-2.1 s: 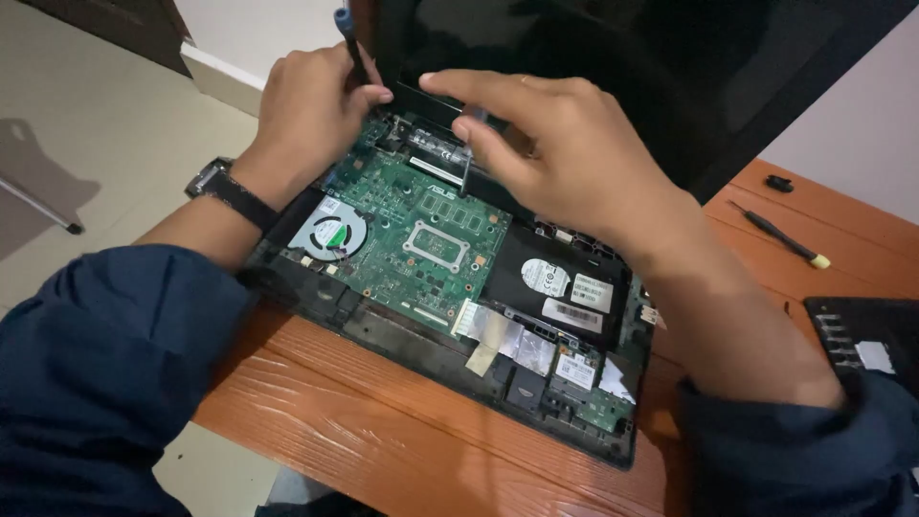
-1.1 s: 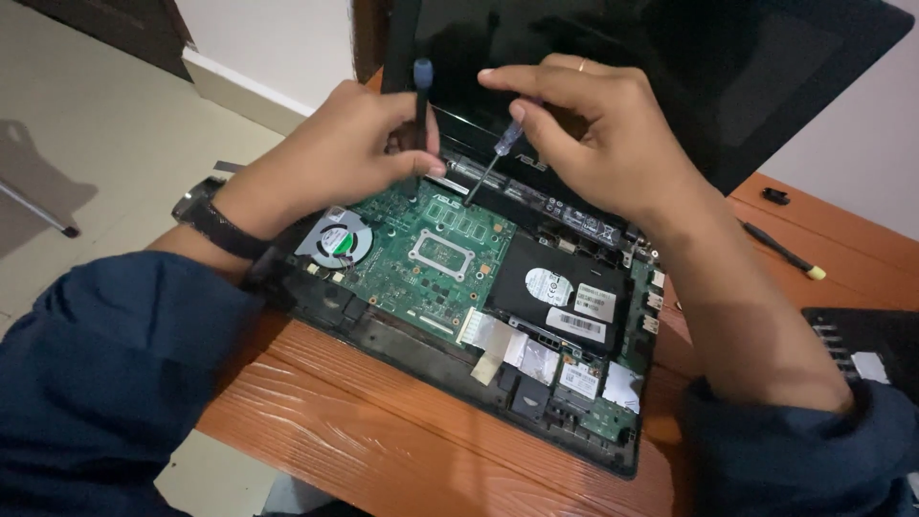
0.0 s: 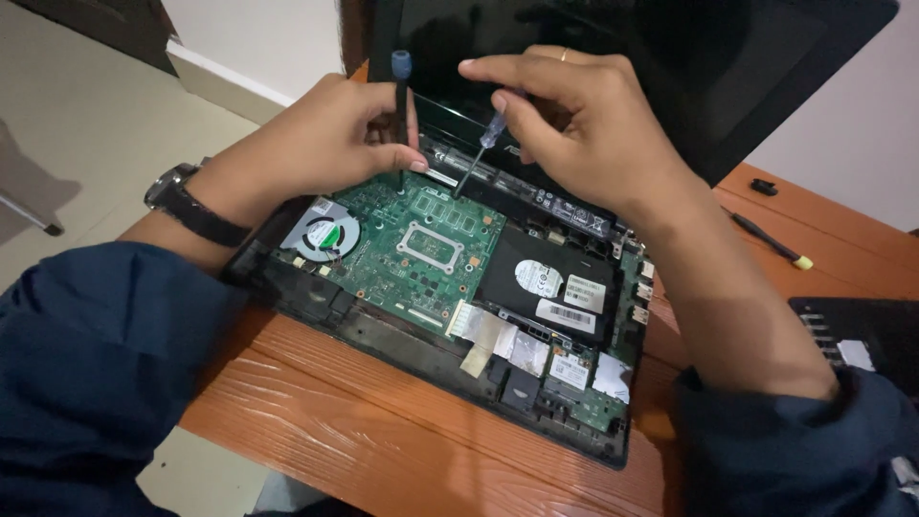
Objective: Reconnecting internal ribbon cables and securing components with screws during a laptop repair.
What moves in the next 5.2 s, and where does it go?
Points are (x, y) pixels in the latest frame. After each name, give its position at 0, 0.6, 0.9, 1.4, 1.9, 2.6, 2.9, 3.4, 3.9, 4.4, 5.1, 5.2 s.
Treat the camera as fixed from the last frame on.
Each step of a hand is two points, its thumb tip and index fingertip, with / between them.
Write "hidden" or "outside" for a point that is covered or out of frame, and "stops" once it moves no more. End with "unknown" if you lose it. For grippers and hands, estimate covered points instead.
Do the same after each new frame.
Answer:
black precision screwdriver with blue cap: (401, 116) (389, 107) (388, 105) (386, 94) (387, 95) (392, 100) (404, 92) (391, 81) (393, 73) (417, 78) (490, 181) (490, 181)
clear purple-handled screwdriver: (490, 136) (489, 135) (489, 135) (485, 137) (485, 137) (483, 136) (482, 137) (486, 140) (500, 148) (522, 151) (539, 170) (538, 169)
left hand: (426, 171)/(415, 151) (414, 156)/(405, 139) (413, 153)/(404, 134) (416, 137)/(401, 117) (416, 139)/(403, 116) (435, 137)/(371, 130) (427, 116)/(406, 111) (415, 118)/(402, 20) (395, 90)/(421, 13) (425, 106)/(447, 23) (492, 206)/(539, 138) (491, 204)/(539, 140)
right hand: (500, 95)/(464, 68) (498, 94)/(465, 68) (499, 96)/(466, 68) (498, 96)/(462, 66) (497, 97)/(462, 67) (505, 109)/(439, 95) (477, 112)/(442, 59) (478, 122)/outside (512, 134)/(498, 135) (538, 156)/(524, 135) (550, 158)/(535, 162) (551, 159)/(534, 156)

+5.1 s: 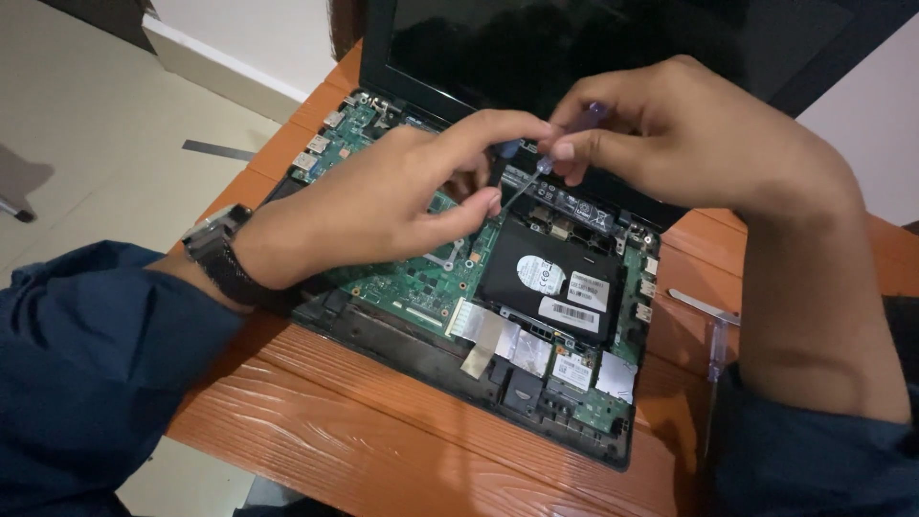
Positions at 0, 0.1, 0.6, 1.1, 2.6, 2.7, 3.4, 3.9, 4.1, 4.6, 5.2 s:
black precision screwdriver with blue cap: (495, 175) (496, 176) (495, 179) (493, 170) (460, 219) (462, 218) (447, 137) (519, 133) (519, 125) (506, 124) (511, 131)
left hand: (496, 202)/(550, 131) (496, 200)/(549, 133) (496, 204)/(551, 136) (494, 197)/(540, 124) (456, 270)/(461, 265) (457, 268)/(459, 268) (475, 185)/(494, 159) (543, 192)/(531, 188) (550, 181)/(520, 185) (553, 175)/(529, 174) (553, 188)/(543, 180)
right hand: (559, 151)/(541, 154) (560, 152)/(540, 149) (562, 155)/(544, 160) (563, 127)/(550, 143) (568, 165)/(537, 133) (565, 158)/(532, 134) (551, 136)/(542, 88) (575, 149)/(540, 152) (573, 136)/(551, 86) (561, 136)/(537, 106) (556, 180)/(537, 145)

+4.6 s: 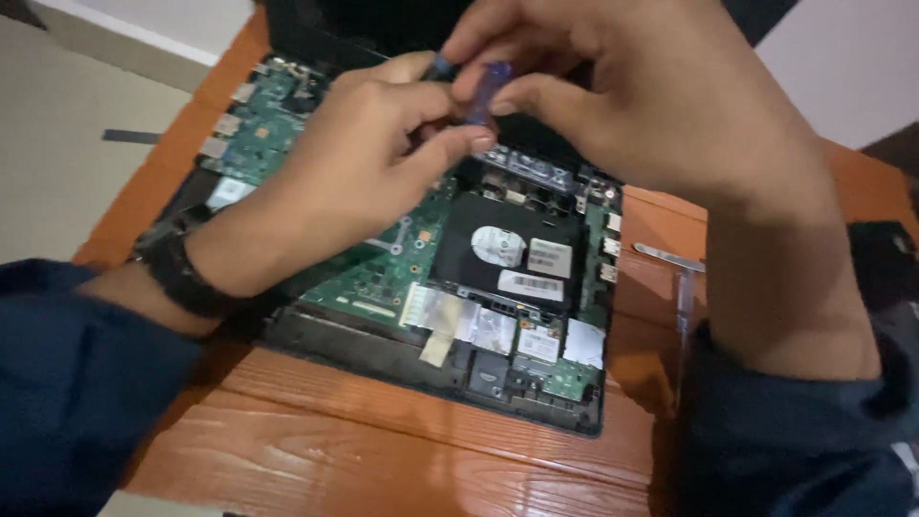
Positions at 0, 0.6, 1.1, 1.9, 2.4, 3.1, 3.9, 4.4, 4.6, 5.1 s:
black precision screwdriver with blue cap: (431, 82) (438, 89) (436, 83) (423, 73) (428, 80) (422, 74) (418, 73) (385, 60) (367, 69) (407, 126)
clear purple-handled screwdriver: (478, 112) (474, 131) (464, 134) (480, 124) (474, 146) (460, 142) (470, 137) (449, 112) (436, 118) (446, 160)
left hand: (491, 137)/(467, 137) (492, 151)/(482, 143) (485, 155)/(484, 138) (494, 148)/(482, 137) (509, 173)/(460, 155) (508, 167)/(467, 151) (487, 170)/(474, 134) (427, 145)/(429, 137) (400, 153)/(402, 156) (427, 209)/(431, 206)
right hand: (489, 91)/(454, 57) (488, 145)/(462, 104) (494, 118)/(453, 97) (520, 120)/(467, 24) (503, 139)/(474, 130) (483, 156)/(471, 125) (494, 121)/(472, 106) (515, 73)/(492, 51) (506, 75)/(479, 64) (499, 103)/(465, 103)

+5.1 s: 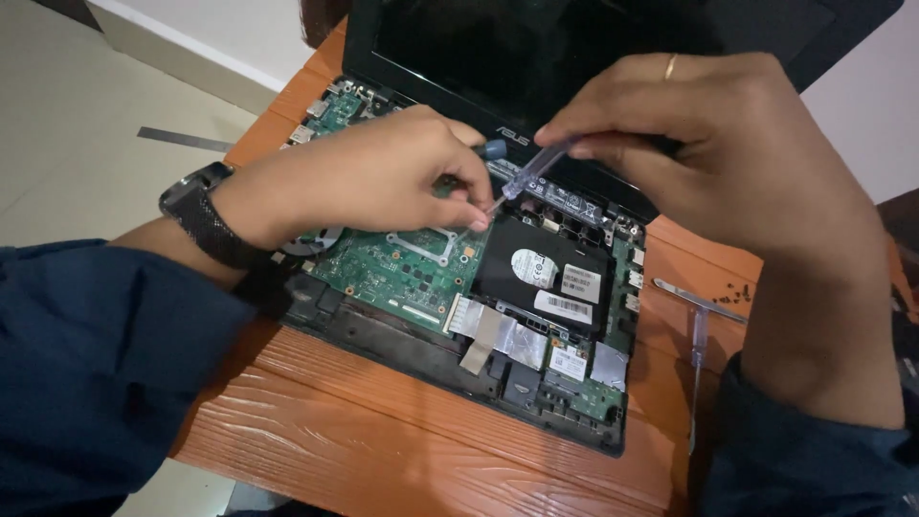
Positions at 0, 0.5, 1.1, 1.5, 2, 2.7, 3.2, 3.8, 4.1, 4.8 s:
black precision screwdriver with blue cap: (474, 154) (473, 149) (470, 135) (430, 129) (295, 65) outside (150, 181) (195, 229) (196, 226) (186, 221)
clear purple-handled screwdriver: (514, 187) (512, 182) (506, 183) (470, 190) (411, 130) (305, 177) (297, 129) (350, 116) (341, 139) (343, 124)
left hand: (483, 228)/(485, 226) (483, 222)/(485, 216) (476, 211)/(473, 202) (441, 211)/(433, 202) (379, 142)/(369, 122) (228, 33)/(265, 14) (207, 234)/(244, 210) (212, 249)/(264, 247) stops
right hand: (578, 143)/(549, 140) (575, 135)/(543, 138) (553, 165)/(535, 118) (489, 201)/(468, 167) (417, 134)/(484, 54) (331, 185)/(352, 98) (333, 138)/(357, 48) (383, 140)/(401, 60) (368, 172)/(361, 91) (356, 149)/(356, 55)

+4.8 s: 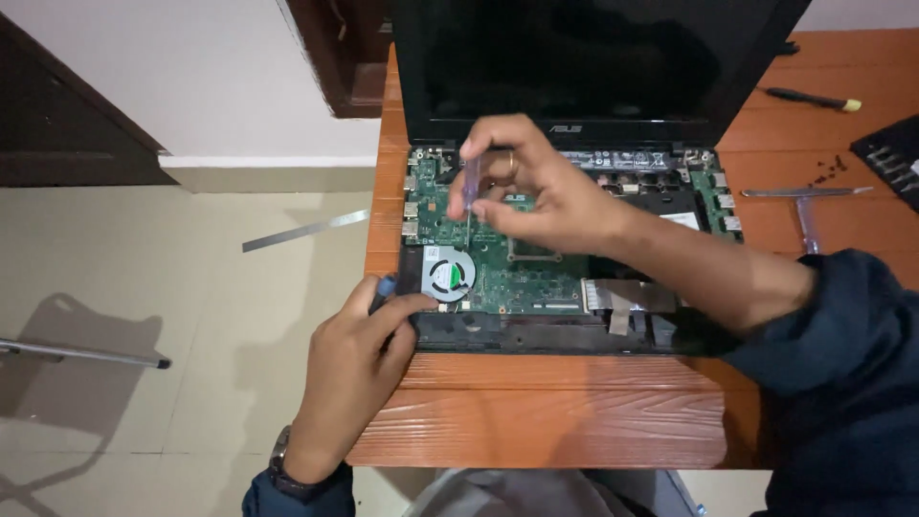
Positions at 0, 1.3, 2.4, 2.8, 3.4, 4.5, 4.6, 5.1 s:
black precision screwdriver with blue cap: (376, 304) (615, 203) (621, 244) (622, 250) (617, 246) (738, 63) (735, 64) (724, 70)
clear purple-handled screwdriver: (470, 198) (733, 188) (771, 138) (796, 124) (823, 106) (778, 89) (780, 97) (766, 92)
left hand: (398, 319)/(434, 304) (623, 238)/(619, 230) (560, 248)/(653, 232) (576, 251)/(655, 245) (563, 244)/(649, 240) (742, 118)/(723, 117) (762, 115)/(751, 123) (763, 116)/(721, 117)
right hand: (478, 208)/(468, 152) (765, 176)/(806, 132) (816, 117)/(792, 115) (831, 110)/(813, 103) (858, 92)/(831, 88) (828, 50)/(779, 62) (841, 47)/(783, 68) (828, 43)/(819, 54)

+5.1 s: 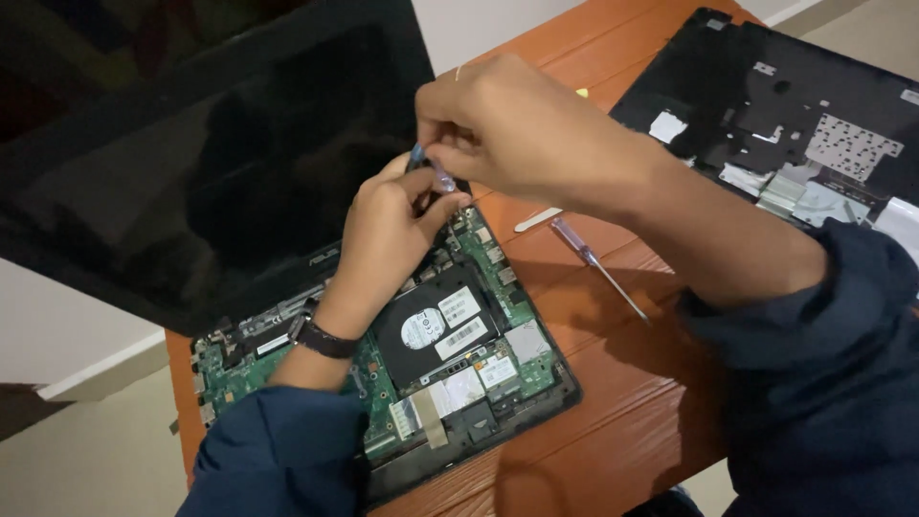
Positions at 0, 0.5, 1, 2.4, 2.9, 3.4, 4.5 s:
black precision screwdriver with blue cap: (414, 168) (395, 165) (398, 175) (400, 182) (403, 182) (403, 182) (362, 341)
left hand: (468, 194)/(441, 202) (458, 180)/(439, 191) (447, 190)/(454, 178) (456, 197)/(452, 192) (457, 204)/(437, 213) (462, 199)/(451, 184) (364, 398)/(372, 380)
right hand: (453, 141)/(450, 156) (436, 161)/(454, 145) (460, 157)/(454, 156) (437, 160)/(451, 142) (432, 183)/(474, 170) (448, 189)/(449, 160) unknown

